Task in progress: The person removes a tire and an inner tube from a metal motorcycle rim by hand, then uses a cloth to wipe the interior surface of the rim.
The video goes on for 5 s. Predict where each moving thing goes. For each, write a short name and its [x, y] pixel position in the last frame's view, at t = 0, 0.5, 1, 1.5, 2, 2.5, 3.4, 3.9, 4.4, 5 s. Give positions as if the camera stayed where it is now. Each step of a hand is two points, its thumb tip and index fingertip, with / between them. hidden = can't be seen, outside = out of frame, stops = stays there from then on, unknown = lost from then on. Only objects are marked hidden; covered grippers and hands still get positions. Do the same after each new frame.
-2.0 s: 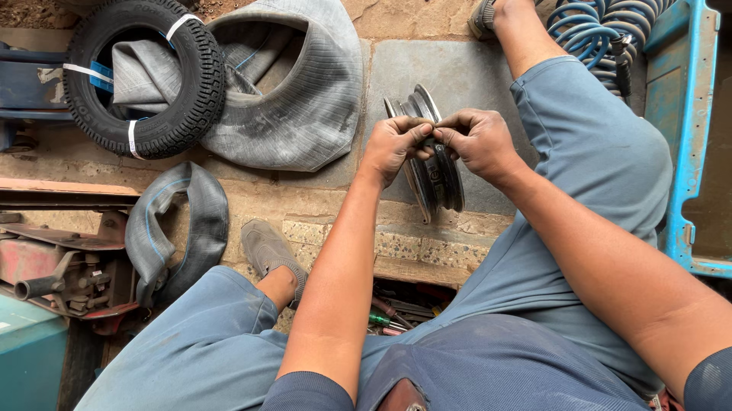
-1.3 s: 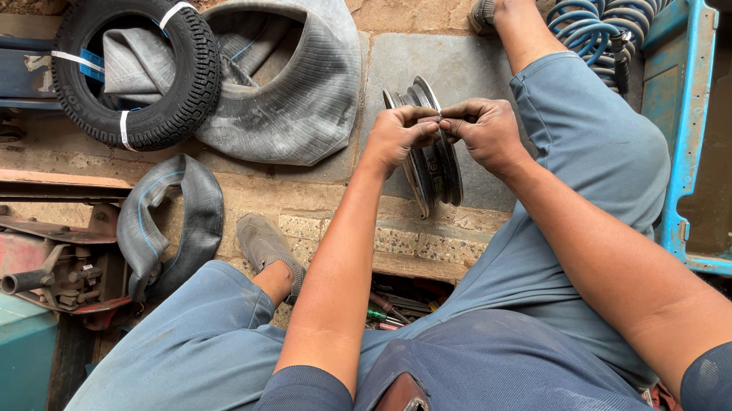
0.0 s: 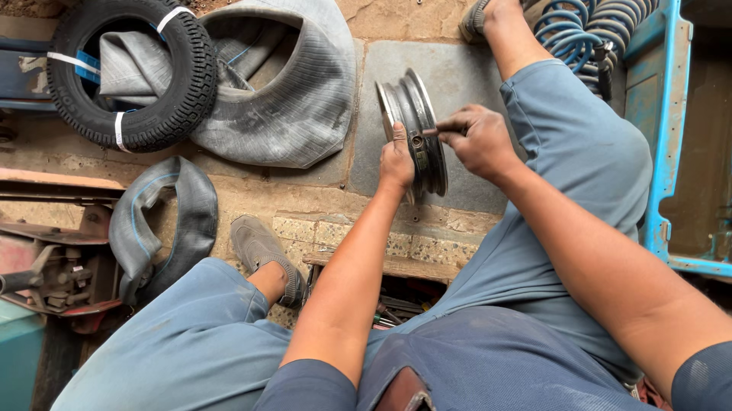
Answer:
small metal wheel rim: [414, 135] [421, 157] stops
left hand: [397, 124]/[416, 144] [399, 119]/[418, 136] [402, 117]/[422, 137] [399, 116]/[418, 130] [398, 114]/[423, 136] [398, 114]/[421, 132] stops
right hand: [442, 137]/[438, 126] [431, 142]/[422, 142] [431, 140]/[424, 141] [430, 139]/[428, 140] [432, 134]/[423, 135] [437, 136]/[428, 135] [428, 131]/[422, 128] [430, 142]/[415, 138] [427, 133]/[427, 131] [426, 129]/[424, 128]

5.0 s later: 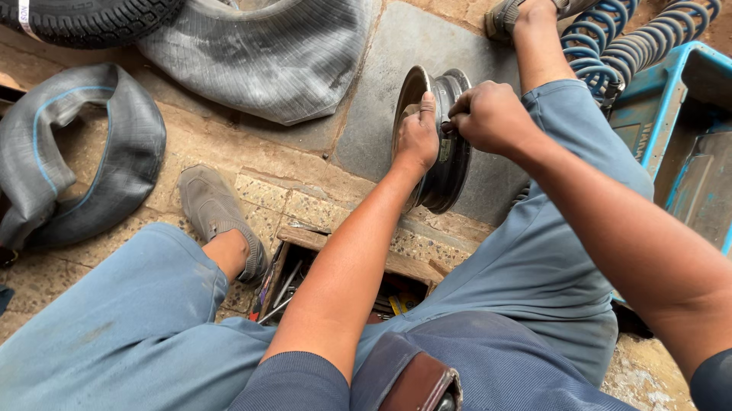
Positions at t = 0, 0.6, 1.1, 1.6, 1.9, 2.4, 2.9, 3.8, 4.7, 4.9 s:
small metal wheel rim: [433, 139] [434, 140] [433, 139] [435, 138] [435, 139] [434, 140] [433, 139] [437, 138] [446, 117] [443, 108]
small roll of reddish sandpaper: [448, 126] hidden hidden hidden hidden hidden hidden hidden [560, 27] [562, 49]
left hand: [427, 92]/[433, 114] [426, 93]/[431, 115] [425, 93]/[430, 110] [427, 94]/[432, 114] [428, 95]/[433, 109] [428, 94]/[433, 110] [429, 94]/[435, 113] [428, 96]/[432, 114] [427, 109]/[430, 127] [425, 103]/[440, 134]
right hand: [454, 116]/[451, 115] [463, 126]/[447, 126] [458, 125]/[453, 124] [460, 124]/[457, 122] [463, 127]/[447, 124] [459, 128]/[448, 128] [451, 116]/[447, 114] [463, 131]/[447, 127] [573, 26]/[576, 20] [579, 52]/[576, 49]

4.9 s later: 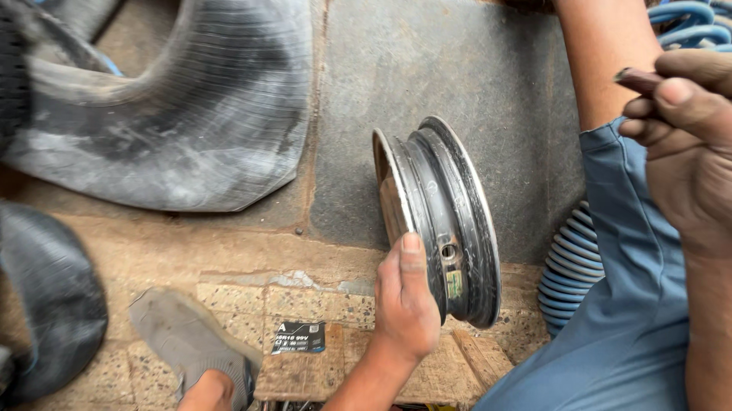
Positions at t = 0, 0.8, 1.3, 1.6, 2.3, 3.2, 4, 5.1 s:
small metal wheel rim: [439, 223] [437, 218] [477, 249] [519, 250] [427, 252] [425, 256] [426, 250] [430, 247]
small roll of reddish sandpaper: [643, 82] [552, 147] [621, 124] [609, 123] hidden hidden hidden [526, 169]
left hand: [410, 239]/[442, 253] [408, 226]/[439, 238] [415, 251]/[443, 276] [422, 262]/[445, 284] [401, 212]/[418, 221] [406, 212]/[425, 217] [404, 208]/[422, 202] [409, 207]/[419, 213]
right hand: [678, 95]/[672, 81] [557, 153]/[543, 133] [635, 130]/[616, 121] [626, 127]/[609, 121] [452, 255]/[442, 249] [447, 244]/[450, 232] [439, 237]/[445, 226] [534, 167]/[528, 170]

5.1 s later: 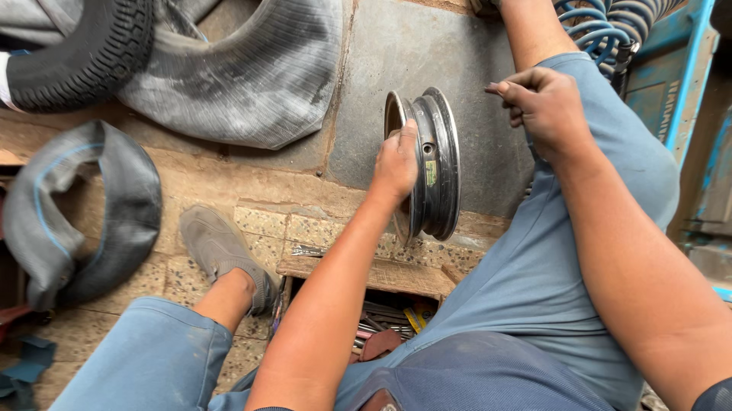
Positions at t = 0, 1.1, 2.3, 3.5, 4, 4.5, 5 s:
small metal wheel rim: [424, 164] [381, 135] [420, 117] [397, 117] [396, 120] [397, 118] [397, 113]
small roll of reddish sandpaper: [495, 89] [429, 138] hidden [363, 186] [359, 192] [358, 191] hidden
left hand: [408, 118]/[417, 143] [359, 173]/[320, 130] [417, 134]/[377, 101] [389, 134]/[345, 111] [389, 135]/[344, 103] stops
right hand: [500, 85]/[498, 92] [432, 142]/[434, 127] [361, 183]/[362, 175] [357, 191]/[353, 187] [358, 195]/[354, 190] [358, 192]/[356, 189] [351, 189]/[351, 190]

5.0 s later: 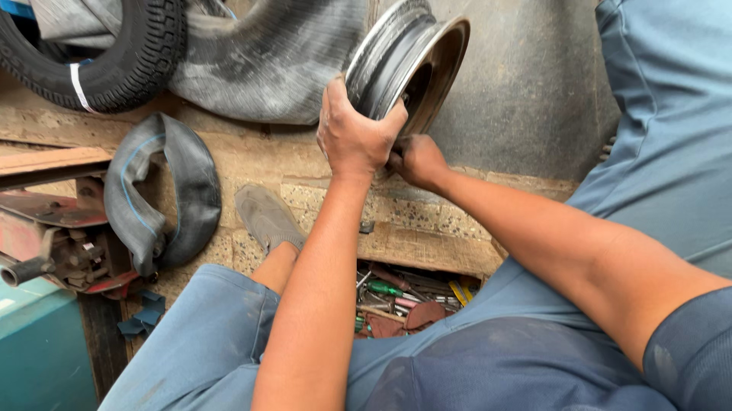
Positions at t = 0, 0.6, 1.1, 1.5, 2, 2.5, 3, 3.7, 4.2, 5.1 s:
small metal wheel rim: [405, 78] [402, 77] [405, 81] [401, 78] [405, 78] [386, 81] [387, 60] [410, 114] [402, 119] [403, 126]
small roll of reddish sandpaper: hidden hidden hidden hidden hidden [420, 130] [496, 82] [446, 141] hidden hidden
left hand: [399, 104]/[348, 77] [399, 102]/[347, 77] [400, 101]/[348, 77] [400, 101]/[350, 79] [405, 109]/[356, 80] [395, 54]/[328, 55] [399, 71]/[399, 111] [382, 64]/[395, 78] [398, 79]/[428, 104] [406, 73]/[434, 97]
right hand: [387, 159]/[389, 160] [394, 156]/[393, 155] [389, 156]/[389, 155] [394, 157]/[396, 154] [400, 151]/[399, 149] [425, 125]/[423, 122] [483, 91]/[488, 76] [452, 152]/[448, 141] [448, 146]/[442, 139] [442, 139]/[444, 126]

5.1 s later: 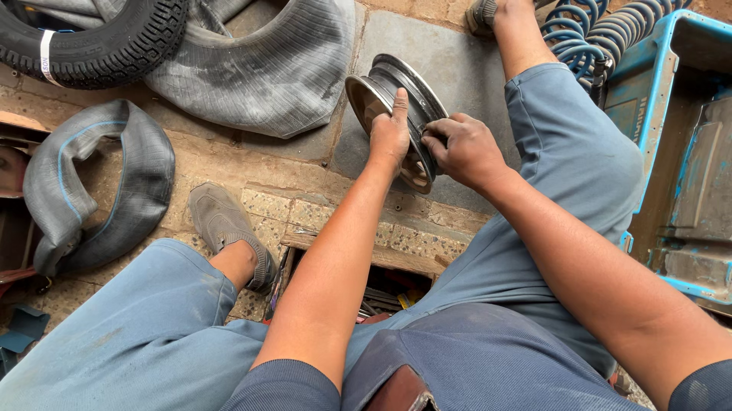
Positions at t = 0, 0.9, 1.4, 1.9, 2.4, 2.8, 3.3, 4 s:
small metal wheel rim: [398, 122] [401, 123] [397, 118] [425, 124] stops
small roll of reddish sandpaper: hidden hidden hidden [455, 108] [457, 118] [463, 124] [456, 116] [455, 116]
left hand: [400, 88]/[405, 121] [404, 90]/[409, 122] [406, 87]/[400, 117] [460, 115]/[455, 107] [462, 99]/[453, 119] [462, 117]/[460, 114] [451, 119]/[454, 113] [448, 114]/[448, 110]
right hand: [428, 138]/[429, 130] [428, 136]/[429, 133] [429, 128]/[433, 120] [470, 103]/[465, 109] [473, 111]/[466, 107] [468, 109]/[466, 117] [458, 121]/[457, 114] [457, 118]/[455, 112]

